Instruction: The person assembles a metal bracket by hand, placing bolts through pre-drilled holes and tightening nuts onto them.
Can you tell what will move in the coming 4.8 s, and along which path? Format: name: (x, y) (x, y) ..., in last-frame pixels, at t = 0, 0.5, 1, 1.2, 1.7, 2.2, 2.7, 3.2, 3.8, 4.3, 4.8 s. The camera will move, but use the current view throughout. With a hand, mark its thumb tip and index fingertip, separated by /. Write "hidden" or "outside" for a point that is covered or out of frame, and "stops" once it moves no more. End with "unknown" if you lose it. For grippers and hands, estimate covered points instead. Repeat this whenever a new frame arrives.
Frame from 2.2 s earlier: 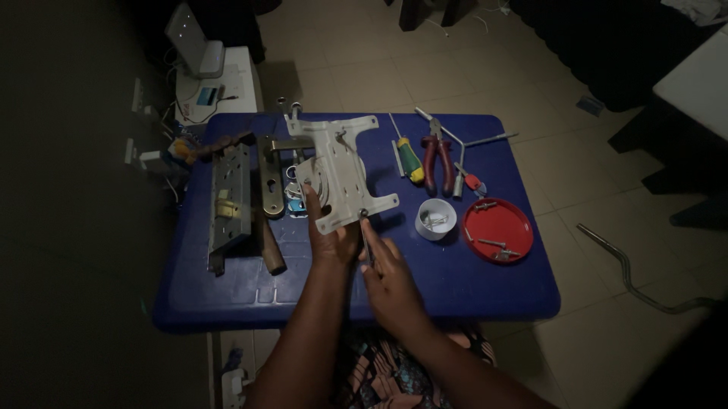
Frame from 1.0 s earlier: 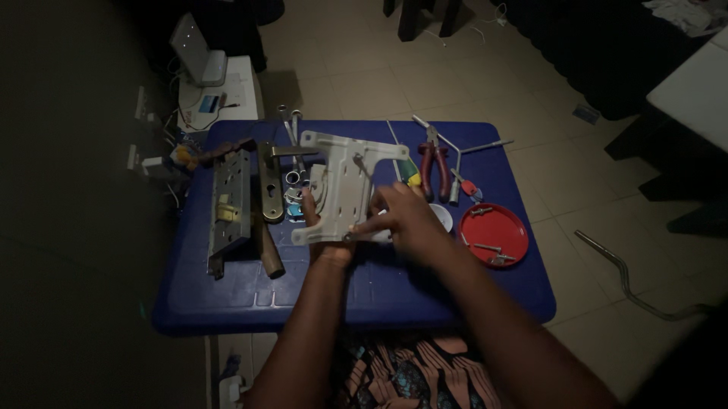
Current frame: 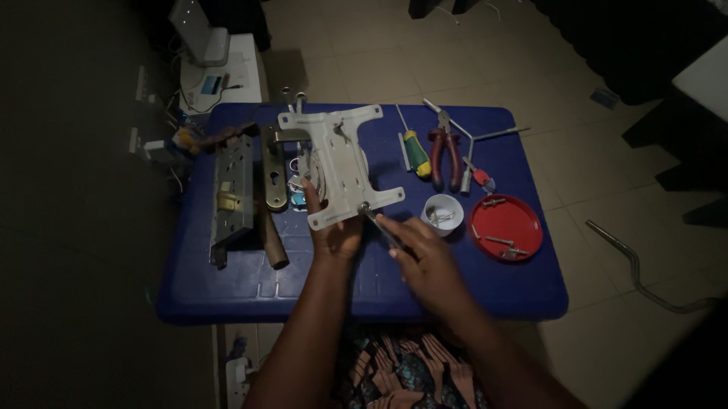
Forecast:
small steel ring spanner: (384, 231) (380, 237) (378, 225) (379, 220) (384, 205) (390, 229) (380, 237) (378, 237) (378, 221) (391, 203) (389, 234)
right hand: (393, 253)/(379, 214) (383, 257)/(374, 218) (409, 243)/(375, 223) (405, 216)/(377, 216) (405, 207)/(377, 195) (399, 248)/(386, 212) (387, 254)/(375, 216) (384, 254)/(371, 219) (393, 210)/(363, 209) (409, 210)/(380, 197) (397, 249)/(384, 218)

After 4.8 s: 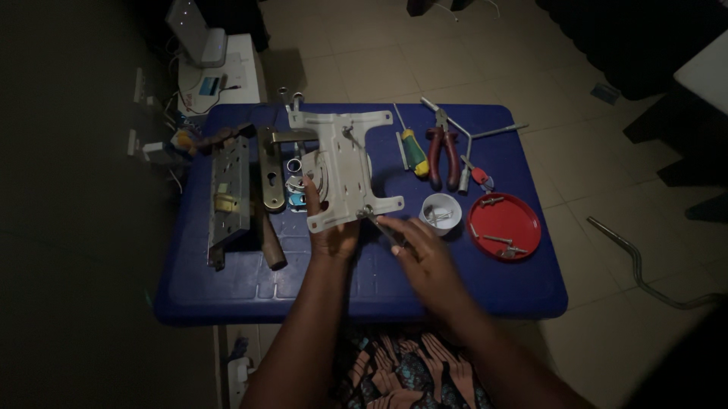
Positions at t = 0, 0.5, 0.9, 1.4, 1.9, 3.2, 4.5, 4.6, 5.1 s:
small steel ring spanner: (387, 233) (379, 236) (379, 235) (376, 217) (392, 204) (386, 232) stops
right hand: (395, 248)/(381, 218) (388, 251)/(378, 224) (385, 252)/(374, 228) (399, 219)/(375, 212) (404, 207)/(388, 195) (394, 249)/(378, 214) stops

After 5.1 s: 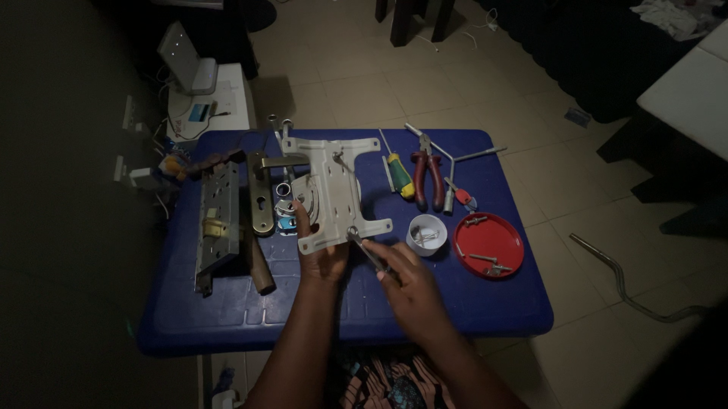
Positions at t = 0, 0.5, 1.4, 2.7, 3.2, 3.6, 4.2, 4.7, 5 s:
right hand: (380, 274)/(366, 239) (380, 277)/(366, 242) (382, 279)/(368, 243) (389, 271)/(378, 239) (390, 268)/(381, 235) (394, 315)/(371, 289) (400, 295)/(374, 265) (396, 269)/(375, 237) (384, 270)/(364, 239)

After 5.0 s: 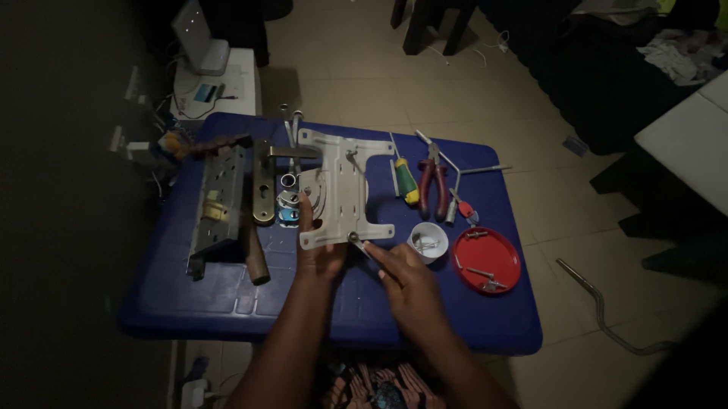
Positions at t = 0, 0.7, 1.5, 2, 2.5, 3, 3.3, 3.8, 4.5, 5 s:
small steel ring spanner: (373, 257) (364, 238) (370, 263) (363, 266) (365, 251) (364, 234) (383, 248) (368, 259) (360, 248) (359, 232)
right hand: (382, 275)/(367, 242) (368, 228)/(349, 231) (378, 285)/(365, 246) (369, 288)/(359, 248) (399, 270)/(358, 248) (396, 223)/(358, 228) (395, 268)/(379, 237) (377, 282)/(363, 244) (387, 265)/(354, 245) (397, 218)/(356, 228)

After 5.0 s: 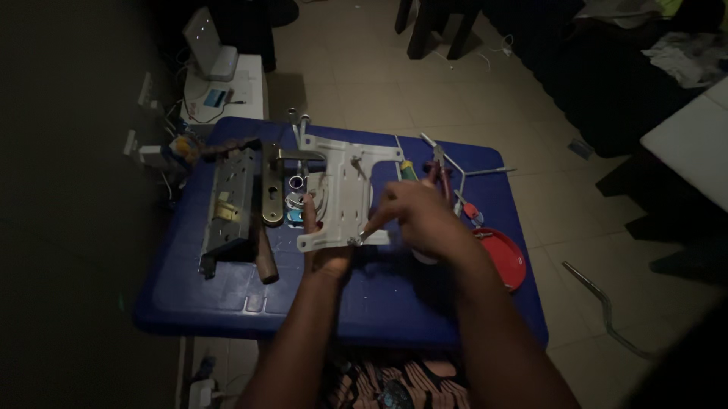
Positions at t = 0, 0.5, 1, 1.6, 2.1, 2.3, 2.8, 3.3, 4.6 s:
small steel ring spanner: (370, 231) (394, 245) (395, 248) (392, 248) (391, 251) (381, 254) (367, 261) (367, 238) (376, 258)
right hand: (406, 217)/(366, 227) (406, 260)/(390, 238) (408, 263)/(394, 240) (405, 263)/(391, 239) (405, 268)/(391, 239) (398, 273)/(382, 246) (376, 278)/(364, 246) (376, 236)/(357, 230) (386, 275)/(371, 242)

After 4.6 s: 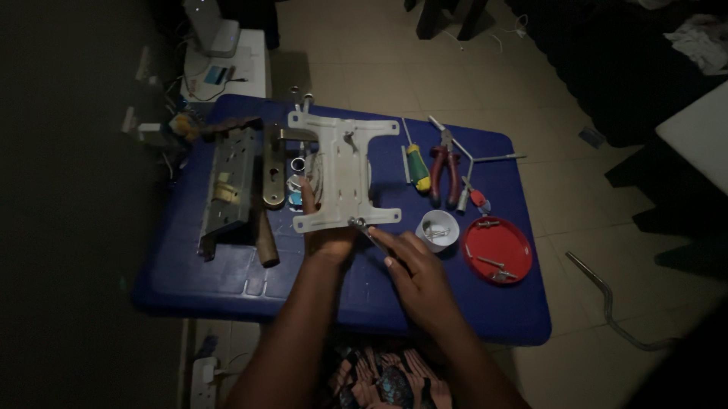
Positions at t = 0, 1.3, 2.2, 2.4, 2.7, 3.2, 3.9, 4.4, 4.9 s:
small steel ring spanner: (379, 244) (365, 218) (372, 239) (373, 241) (372, 243) (373, 234) (364, 221) (388, 197) (379, 240)
right hand: (389, 262)/(373, 228) (383, 217)/(359, 212) (380, 265)/(365, 221) (380, 263)/(365, 221) (376, 262)/(365, 218) (383, 257)/(365, 218) (391, 215)/(362, 218) (408, 218)/(392, 185) (388, 256)/(372, 227)

